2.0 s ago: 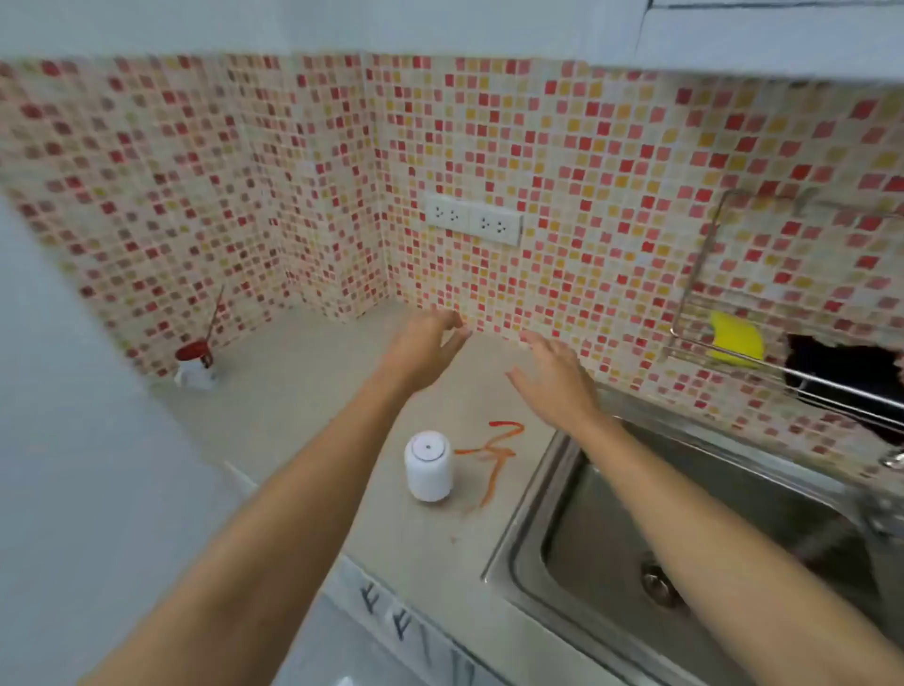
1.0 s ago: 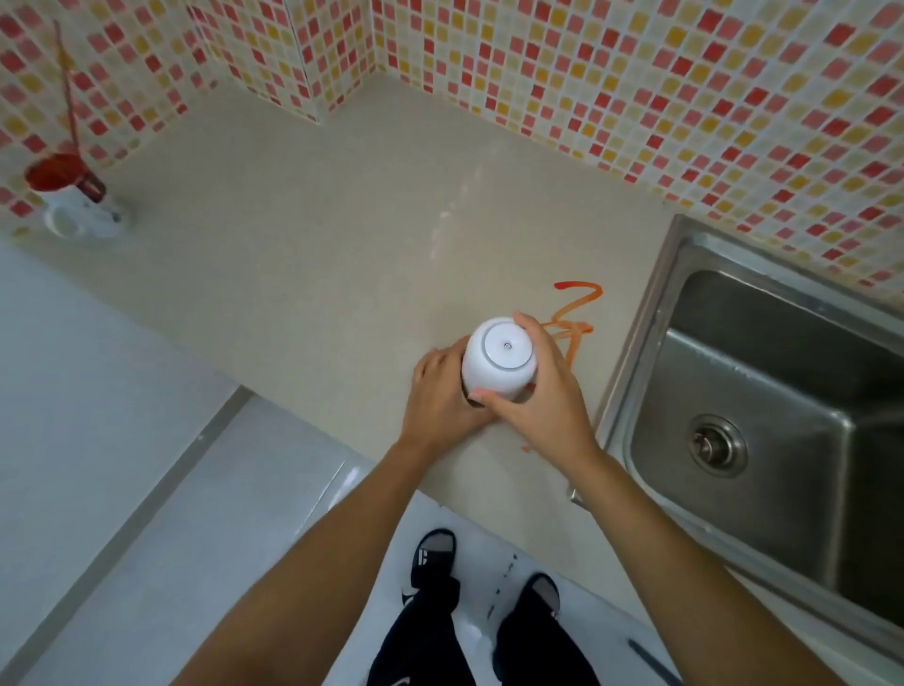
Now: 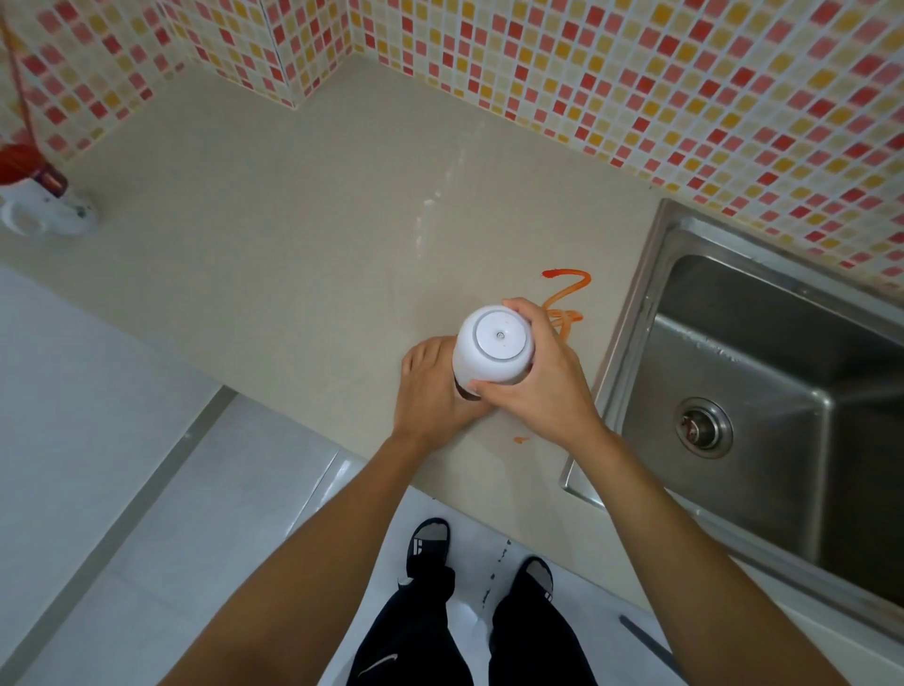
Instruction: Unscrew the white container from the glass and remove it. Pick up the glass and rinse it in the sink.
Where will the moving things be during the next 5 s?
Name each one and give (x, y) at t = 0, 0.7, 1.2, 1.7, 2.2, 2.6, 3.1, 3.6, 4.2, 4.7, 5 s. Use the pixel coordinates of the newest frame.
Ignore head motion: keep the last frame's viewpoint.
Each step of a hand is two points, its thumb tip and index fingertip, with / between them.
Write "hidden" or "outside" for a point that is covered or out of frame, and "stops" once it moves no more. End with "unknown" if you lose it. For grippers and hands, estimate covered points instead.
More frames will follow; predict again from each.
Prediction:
white cylindrical container: (493, 349) (541, 317) (589, 326) (627, 253) (616, 219) (609, 217) stops
small clear glass: hidden (479, 364) (485, 359) (483, 362) (484, 361) (484, 361) (483, 356) (650, 384) (765, 453) (766, 466) (751, 463)
left hand: (498, 387)/(468, 343) (504, 395)/(467, 343) (511, 397)/(466, 334) (508, 391)/(470, 337) (506, 388)/(474, 341) (506, 386)/(471, 340) (510, 387)/(478, 329) (666, 426)/(646, 353) (753, 485)/(770, 417) (744, 497)/(781, 442) (720, 483)/(768, 439)
right hand: (471, 387)/(504, 302) (520, 342)/(582, 276) (602, 336)/(610, 314) (593, 275)/(642, 246) (581, 243)/(636, 214) (575, 241)/(629, 210) (638, 312)/(689, 289) (764, 492)/(800, 480) (835, 557)/(822, 533) (840, 562)/(835, 532) (820, 554)/(835, 533)

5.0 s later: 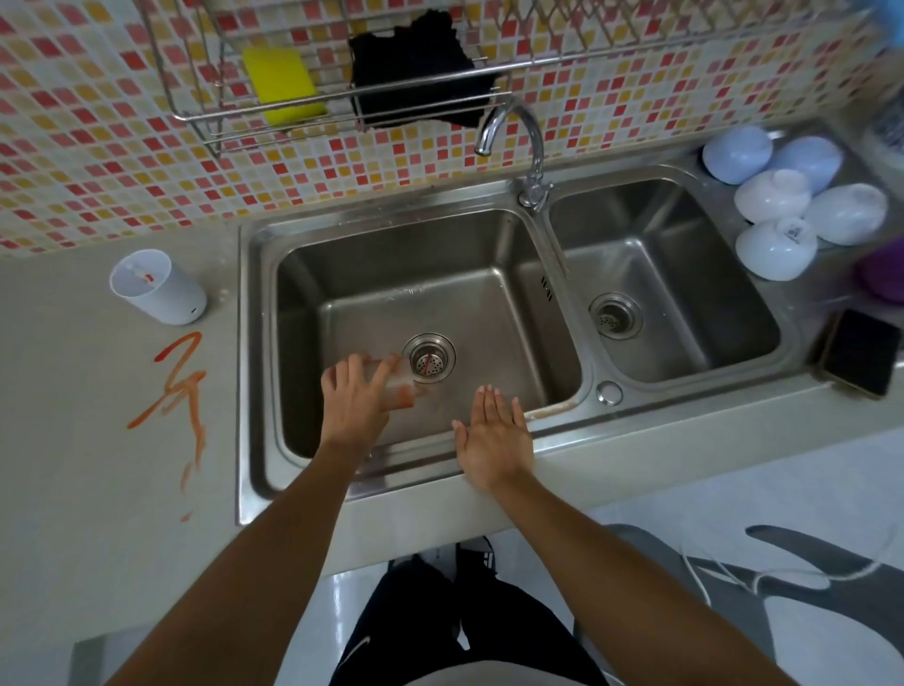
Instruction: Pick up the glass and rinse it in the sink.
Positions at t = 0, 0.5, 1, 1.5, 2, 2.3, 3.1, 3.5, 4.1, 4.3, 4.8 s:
small clear glass: (391, 386) (374, 371) (374, 279) (462, 204) (467, 186) (476, 193) (477, 211) (483, 205) (480, 203) (476, 206) (451, 226)
left hand: (384, 416)/(385, 362) (384, 396)/(385, 357) (367, 307)/(368, 252) (474, 229)/(440, 183) (491, 212)/(452, 163) (499, 220)/(460, 169) (500, 236)/(465, 187) (510, 228)/(469, 186) (510, 225)/(470, 178) (509, 227)/(468, 182) (485, 243)/(439, 209)
right hand: (460, 417)/(483, 386) (459, 418)/(482, 389) (491, 329)/(512, 299) (535, 184)/(530, 182) (522, 206)/(511, 207) (522, 200)/(511, 200) (534, 192)/(524, 198) (544, 234)/(551, 213) (567, 337)/(562, 292) stops

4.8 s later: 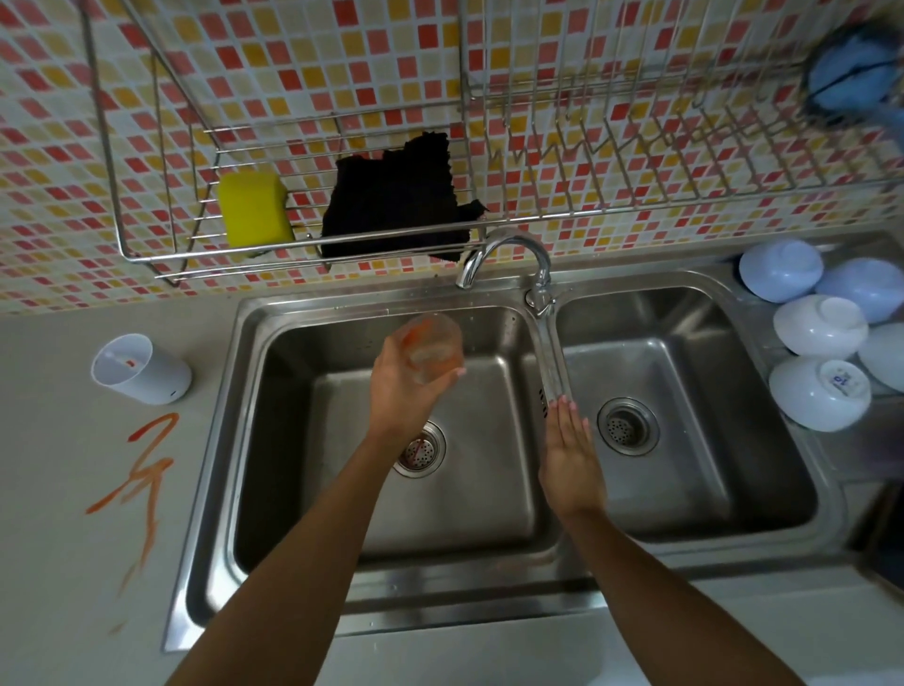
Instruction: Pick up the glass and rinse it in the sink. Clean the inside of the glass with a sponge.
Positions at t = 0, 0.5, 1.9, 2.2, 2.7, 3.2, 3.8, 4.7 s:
small clear glass: (431, 349) (426, 384) (392, 448) (349, 454) (214, 368) (184, 368) (264, 372) (320, 383)
yellow sponge: (256, 211) (256, 211) (256, 211) (256, 211) (256, 211) (234, 197) (297, 376) (361, 392)
left hand: (465, 373)/(421, 328) (462, 411)/(417, 366) (380, 468)/(406, 435) (379, 466)/(348, 417) (257, 390)/(174, 329) (218, 395)/(145, 328) (279, 412)/(245, 344) (326, 424)/(316, 351)
right hand: (563, 459)/(559, 411) (558, 461)/(558, 412) (533, 449)/(549, 405) (487, 450)/(505, 408) (211, 272)/(206, 231) (226, 214)/(239, 194) (308, 398)/(269, 366) (384, 426)/(348, 402)

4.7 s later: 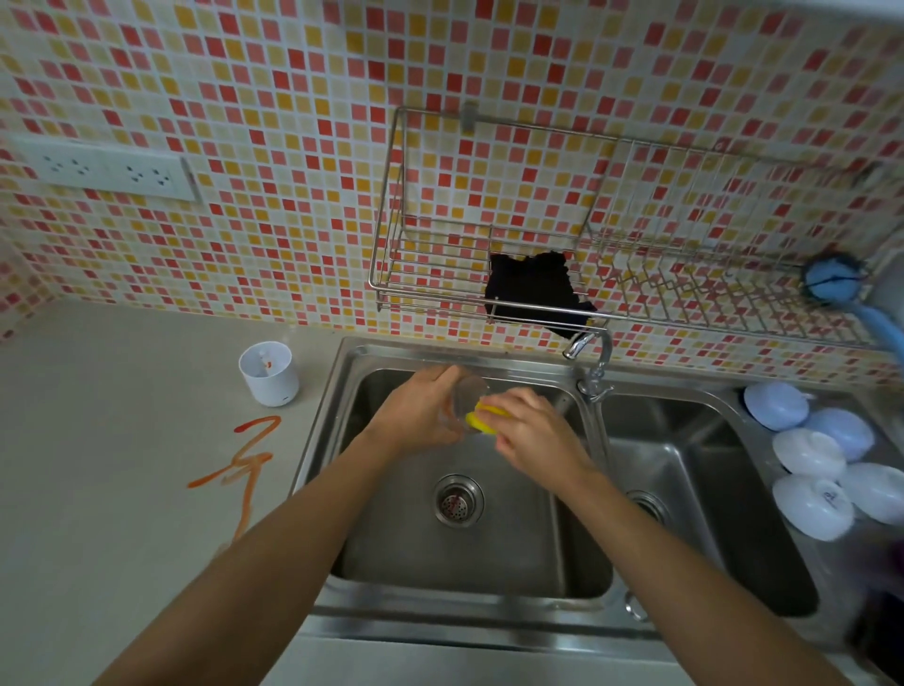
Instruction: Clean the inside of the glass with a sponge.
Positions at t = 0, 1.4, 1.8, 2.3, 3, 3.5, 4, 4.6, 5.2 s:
yellow sponge: (486, 417) (472, 424) (474, 429) (483, 428) (467, 406) (471, 425) (480, 420) (463, 412) (473, 411)
left hand: (463, 434)/(467, 378) (461, 436)/(467, 371) (464, 439)/(472, 373) (471, 444)/(479, 373) (468, 420)/(462, 353) (461, 429)/(466, 371) (469, 426)/(474, 366) (467, 423)/(454, 361) (462, 422)/(473, 364)
right hand: (503, 447)/(480, 421) (499, 443)/(472, 419) (494, 448)/(471, 426) (503, 444)/(485, 425) (491, 422)/(470, 403) (499, 443)/(472, 421) (498, 439)/(483, 418) (485, 427)/(470, 415) (504, 434)/(475, 411)

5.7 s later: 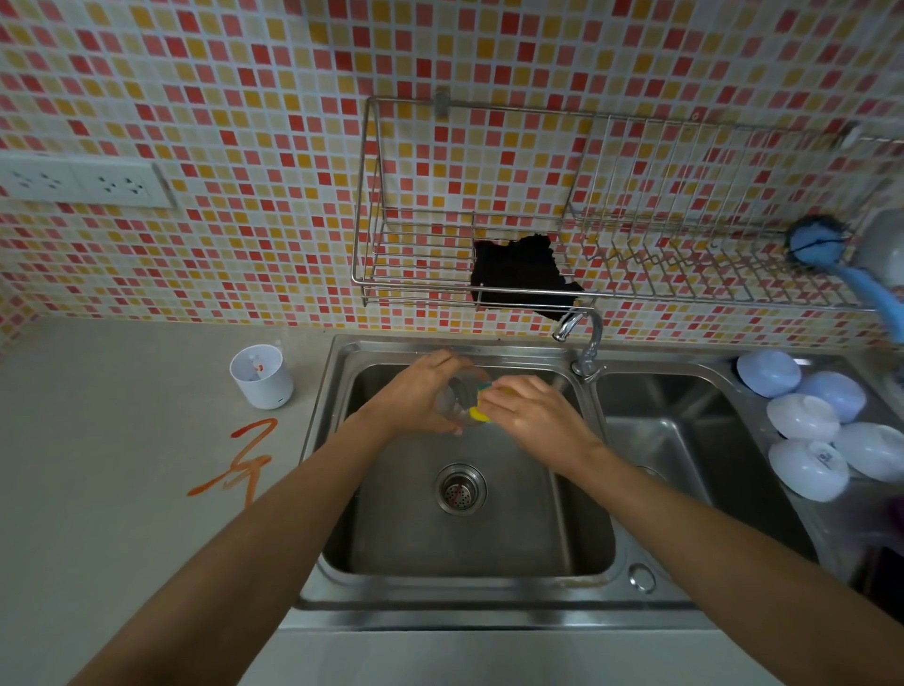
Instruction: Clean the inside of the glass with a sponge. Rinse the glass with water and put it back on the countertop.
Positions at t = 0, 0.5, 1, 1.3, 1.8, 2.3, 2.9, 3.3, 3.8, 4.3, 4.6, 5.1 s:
small clear glass: (465, 393) (458, 376) (456, 380) (456, 381) (459, 384) (449, 381) (448, 379) (426, 373) (416, 362) (399, 357) (399, 357) (473, 374)
yellow sponge: (480, 410) (468, 396) (473, 389) (462, 402) (473, 401) (454, 402) (465, 390) (480, 382) (450, 243) (422, 263) stops
left hand: (463, 430)/(481, 367) (478, 413)/(456, 346) (456, 409)/(462, 347) (456, 407)/(461, 348) (456, 413)/(464, 351) (460, 411)/(446, 353) (454, 406)/(451, 345) (435, 405)/(424, 340) (433, 392)/(409, 334) (417, 386)/(393, 328) (418, 385)/(393, 328) (492, 402)/(469, 353)
right hand: (504, 419)/(487, 409) (485, 388)/(478, 391) (503, 405)/(475, 384) (491, 421)/(464, 400) (493, 408)/(478, 396) (475, 404)/(463, 401) (492, 408)/(463, 388) (486, 395)/(478, 372) (457, 245)/(446, 242) (430, 258)/(406, 236) (416, 258)/(420, 276) (588, 360)/(585, 357)

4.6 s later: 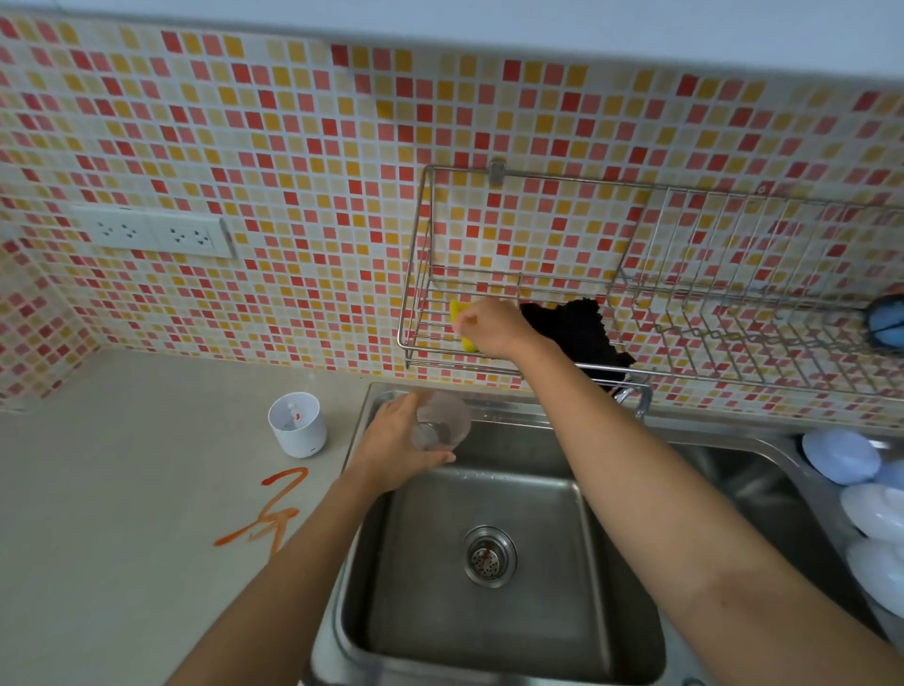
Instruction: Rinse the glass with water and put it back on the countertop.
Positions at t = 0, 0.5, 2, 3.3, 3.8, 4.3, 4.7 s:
small clear glass: (439, 423) (514, 444) (585, 435) (600, 447) (601, 458) (596, 444) (590, 437)
left hand: (457, 455)/(435, 391) (535, 478)/(511, 420) (601, 462)/(575, 405) (624, 473)/(590, 427) (621, 482)/(592, 439) (623, 469)/(589, 425) (616, 459)/(581, 415)
right hand: (463, 322)/(465, 338) (642, 441)/(638, 437) (641, 450)/(633, 452) (637, 452)/(631, 453) (635, 449)/(631, 447) (635, 441)/(634, 439) (647, 437)/(643, 440)

